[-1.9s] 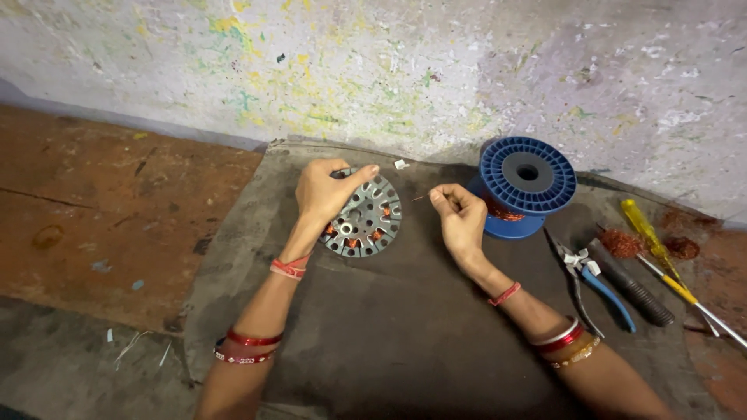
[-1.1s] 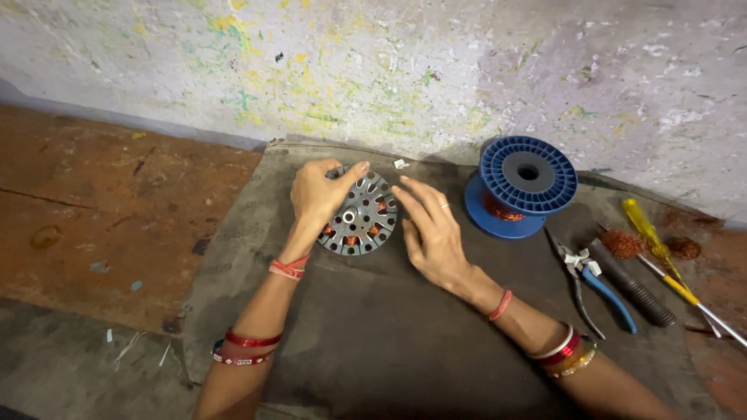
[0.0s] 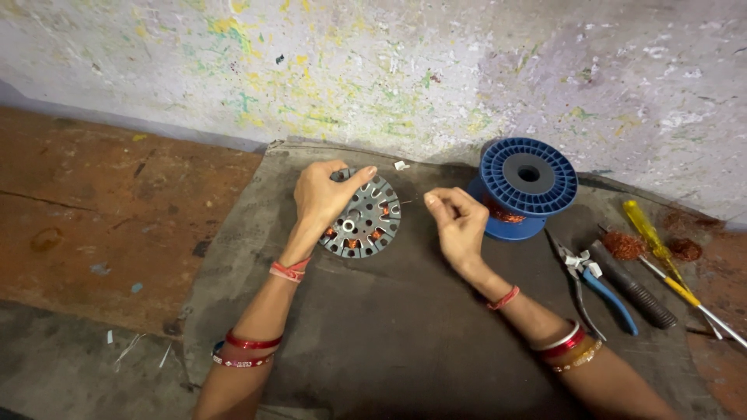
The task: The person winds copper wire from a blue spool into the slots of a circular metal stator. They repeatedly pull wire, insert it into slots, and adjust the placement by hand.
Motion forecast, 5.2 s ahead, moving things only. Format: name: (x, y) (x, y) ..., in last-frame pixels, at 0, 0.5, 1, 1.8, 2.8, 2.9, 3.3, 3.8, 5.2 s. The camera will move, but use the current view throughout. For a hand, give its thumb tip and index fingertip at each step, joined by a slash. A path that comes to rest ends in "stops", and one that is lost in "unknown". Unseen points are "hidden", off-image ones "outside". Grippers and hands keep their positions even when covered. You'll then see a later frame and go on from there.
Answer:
thin copper wire strand: (418, 199) (436, 191) (424, 199) (402, 213) (430, 198) (427, 199) (415, 206) (400, 214) hidden
left hand: (372, 171)/(351, 189) (358, 162)/(344, 185) (362, 164)/(341, 172) (365, 165)/(346, 186) stops
right hand: (429, 198)/(431, 197) (442, 190)/(441, 194) (414, 220)/(414, 184) (406, 213)/(410, 209) (435, 193)/(437, 181) (429, 205)/(441, 172) (416, 217)/(406, 184) (403, 217)/(405, 211) (429, 206)/(436, 171)

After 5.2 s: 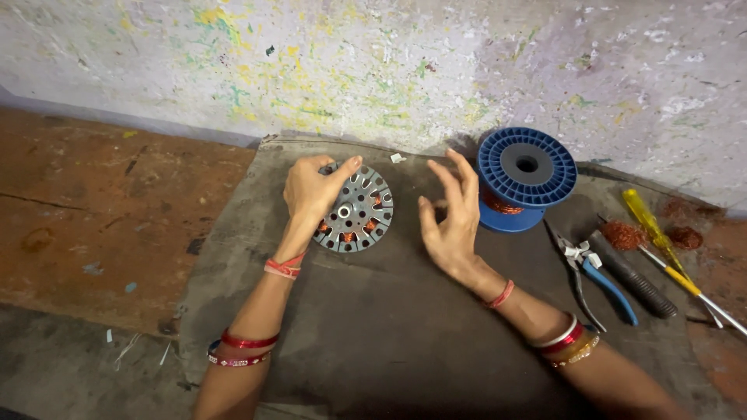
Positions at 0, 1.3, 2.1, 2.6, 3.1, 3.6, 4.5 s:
left hand: (359, 161)/(340, 178) (361, 160)/(344, 181) (327, 138)/(323, 139) (408, 192)/(405, 192) (462, 188)/(485, 142) (462, 218)/(465, 158) (430, 163)/(437, 111)
right hand: (426, 200)/(432, 163) (434, 184)/(433, 184) (370, 282)/(371, 272) (410, 303)/(391, 280) (530, 139)/(519, 130) (476, 163)/(515, 107) (496, 150)/(505, 117)

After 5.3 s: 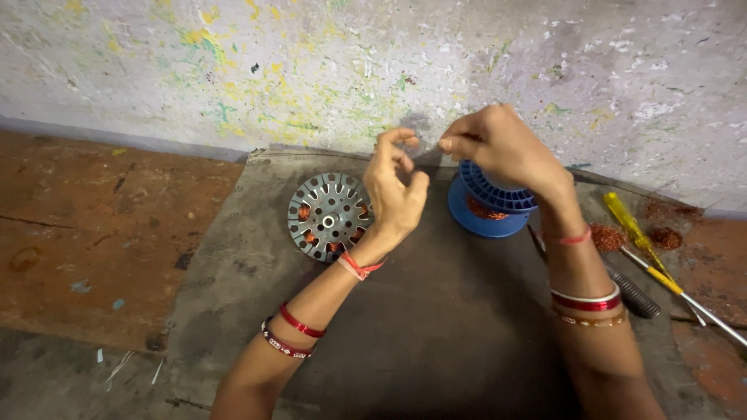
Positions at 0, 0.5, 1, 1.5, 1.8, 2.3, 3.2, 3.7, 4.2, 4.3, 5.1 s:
blue spool of copper wire: (494, 187) (494, 187) (497, 186) (507, 184) (506, 184) (508, 182) (517, 182) (520, 186) stops
thin copper wire strand: (430, 149) (465, 231) (463, 240) (458, 227) (489, 275) (478, 257) (454, 204) (447, 202) (445, 193) (448, 195) (457, 202)
left hand: (418, 170)/(414, 134) (441, 194)/(445, 230) (453, 206)/(438, 230) (444, 199)/(430, 222) (480, 297)/(449, 298) (464, 275)/(447, 277) (438, 193)/(425, 219) (436, 188)/(426, 217) (426, 178)/(422, 211) (429, 181)/(423, 214) (438, 191)/(423, 217)
right hand: (445, 146)/(444, 143) (462, 136)/(452, 121) (447, 176)/(489, 151) (478, 168)/(504, 123) (464, 175)/(501, 135) (475, 192)/(499, 146) (516, 201)/(519, 161) (471, 165)/(504, 141) (521, 196)/(527, 155) (501, 168)/(528, 148) (480, 161)/(515, 145)

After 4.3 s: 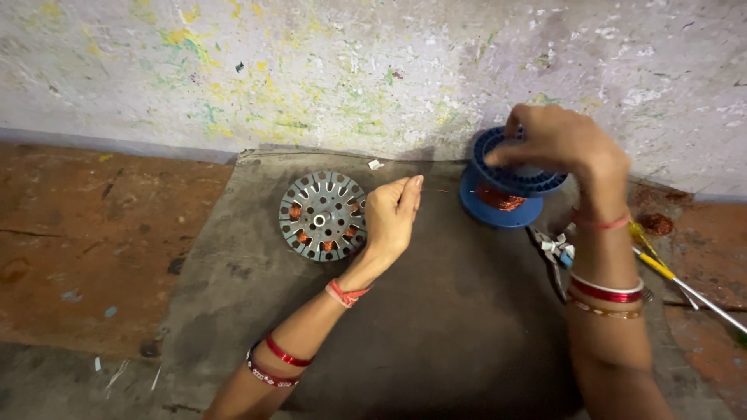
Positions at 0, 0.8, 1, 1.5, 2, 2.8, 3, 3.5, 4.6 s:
blue spool of copper wire: (511, 176) (511, 178) (513, 177) (514, 175) (495, 173) (494, 173) (495, 174) (487, 173) (493, 176)
thin copper wire strand: (439, 189) (448, 196) (441, 195) (446, 193) (443, 194) (448, 199) (451, 199) (450, 204) (463, 217)
left hand: (419, 176)/(415, 209) (429, 185)/(415, 212) (430, 186)/(418, 213) (428, 184)/(417, 210) (432, 187)/(418, 212) (439, 195)/(421, 217) (437, 194)/(419, 217) (445, 202)/(437, 208) (457, 220)/(451, 219)
right hand: (491, 160)/(517, 139) (470, 154)/(505, 136) (463, 155)/(495, 133) (489, 161)/(510, 138) (500, 198)/(499, 156) (512, 195)/(496, 152) (484, 180)/(489, 144) (492, 199)/(488, 153) (456, 172)/(490, 134)

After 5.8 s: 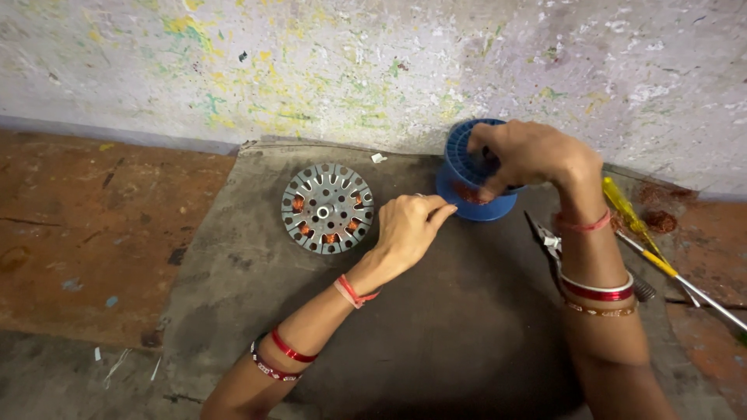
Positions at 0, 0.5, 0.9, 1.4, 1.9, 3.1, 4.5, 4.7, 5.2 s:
thin copper wire strand: (459, 205) (457, 204) (452, 204) hidden hidden (382, 189) (376, 205) (382, 195) (391, 186)
left hand: (454, 209)/(447, 208) (451, 207)/(442, 208) (449, 205)/(438, 210) (436, 195)/(445, 171) (326, 131)/(324, 130) (369, 190)/(347, 172) (355, 178)/(341, 168) (361, 181)/(343, 167) (359, 183)/(337, 172)
right hand: (480, 194)/(480, 150) (472, 197)/(464, 137) (433, 169)/(467, 133) (467, 196)/(460, 138) (379, 187)/(367, 166) (388, 191)/(393, 190) (382, 204)/(382, 202) (390, 195)/(391, 193) (401, 187)/(400, 172)

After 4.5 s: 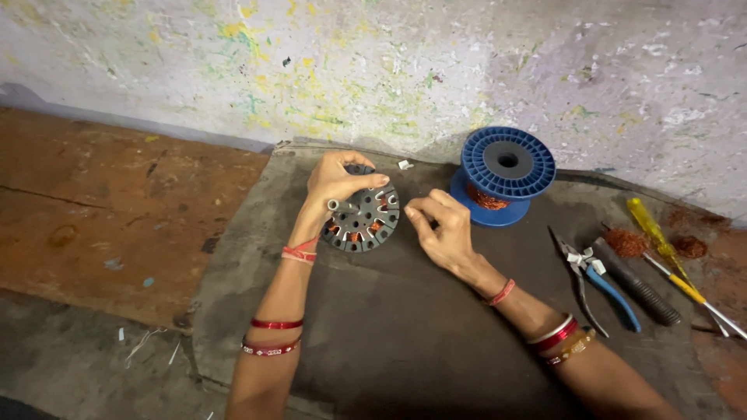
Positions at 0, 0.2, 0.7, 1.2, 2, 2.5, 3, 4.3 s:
thin copper wire strand: (404, 209) (410, 200) (418, 192) (415, 200) (409, 213) (420, 191) hidden (409, 194)
right hand: (410, 208)/(410, 206) (418, 200)/(419, 198) (428, 193)/(428, 178) (415, 209)/(405, 178) (415, 213)/(418, 214) (437, 183)/(434, 187) (434, 194)/(433, 176) (423, 192)/(422, 192)

